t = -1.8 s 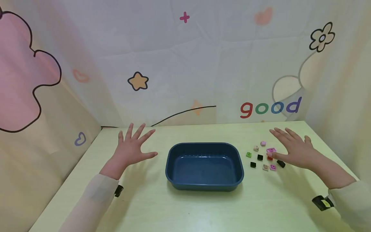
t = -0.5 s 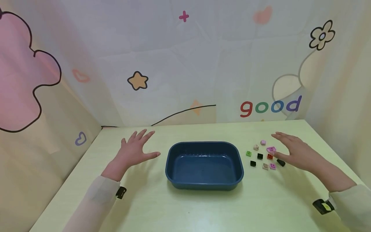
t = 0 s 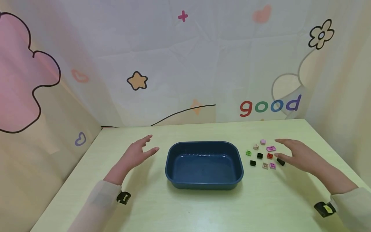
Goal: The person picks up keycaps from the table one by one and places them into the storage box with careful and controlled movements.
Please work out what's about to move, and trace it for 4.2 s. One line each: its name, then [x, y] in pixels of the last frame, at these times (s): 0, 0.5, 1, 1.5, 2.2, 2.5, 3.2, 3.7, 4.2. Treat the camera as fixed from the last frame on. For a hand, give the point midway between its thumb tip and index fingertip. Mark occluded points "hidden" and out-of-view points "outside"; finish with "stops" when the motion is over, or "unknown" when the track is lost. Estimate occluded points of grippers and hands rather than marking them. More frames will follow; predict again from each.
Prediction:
left hand: [159, 140] [161, 142] [165, 145] [169, 149] [172, 153] stops
right hand: [271, 146] [276, 145] [276, 146] [275, 147] [275, 153] [275, 156] [278, 158] [278, 157] [279, 153]

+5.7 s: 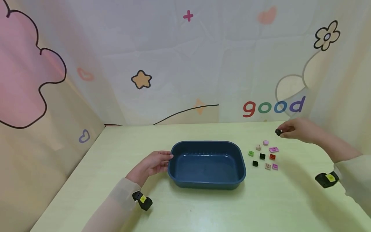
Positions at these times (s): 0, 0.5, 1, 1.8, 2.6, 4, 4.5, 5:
black keycap: [279, 132] [270, 122] [256, 117] [235, 115] [217, 126] [198, 146] [195, 152] [193, 156]
right hand: [276, 133] [268, 124] [255, 119] [235, 118] [217, 128] [199, 145] [196, 149] [195, 154]

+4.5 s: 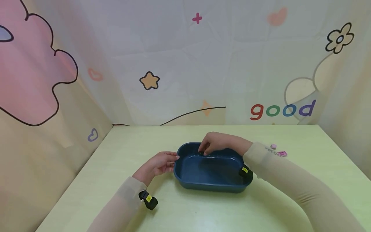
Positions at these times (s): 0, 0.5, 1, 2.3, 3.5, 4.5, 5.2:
black keycap: [201, 153] [199, 158] [197, 162] [195, 167] stops
right hand: [202, 151] [200, 155] [199, 159] [196, 163] [197, 162] [207, 147] [224, 142]

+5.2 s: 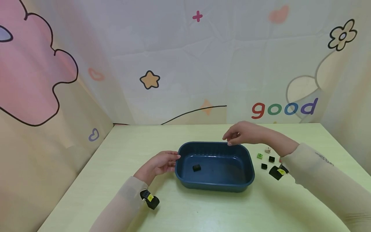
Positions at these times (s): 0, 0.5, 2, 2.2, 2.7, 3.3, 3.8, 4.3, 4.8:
small square pink keycap: [285, 170] [285, 170] [285, 170] [285, 170] [285, 170] [285, 170] [285, 169] [286, 169] [289, 163]
right hand: [225, 141] [242, 142] [284, 165] [284, 166] [282, 167] [281, 166] [281, 166] [282, 167] [286, 162]

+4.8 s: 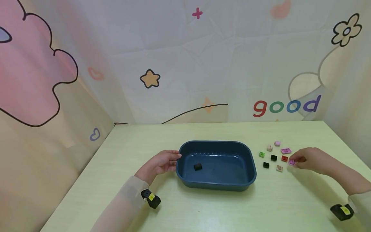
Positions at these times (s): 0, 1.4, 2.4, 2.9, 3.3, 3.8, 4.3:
small square pink keycap: [292, 162] [290, 131] [242, 115] [223, 121] [212, 129] [208, 140] [205, 151]
right hand: [288, 160] [284, 133] [241, 118] [222, 122] [211, 130] [208, 140] [204, 149]

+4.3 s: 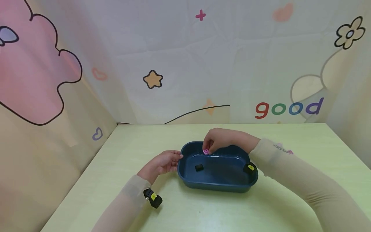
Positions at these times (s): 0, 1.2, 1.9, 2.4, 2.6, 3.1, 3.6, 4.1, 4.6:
small square pink keycap: [206, 151] [209, 164] stops
right hand: [206, 150] [209, 162] [209, 163] [209, 163] [208, 163] [208, 162] [210, 151] [223, 150] [241, 153]

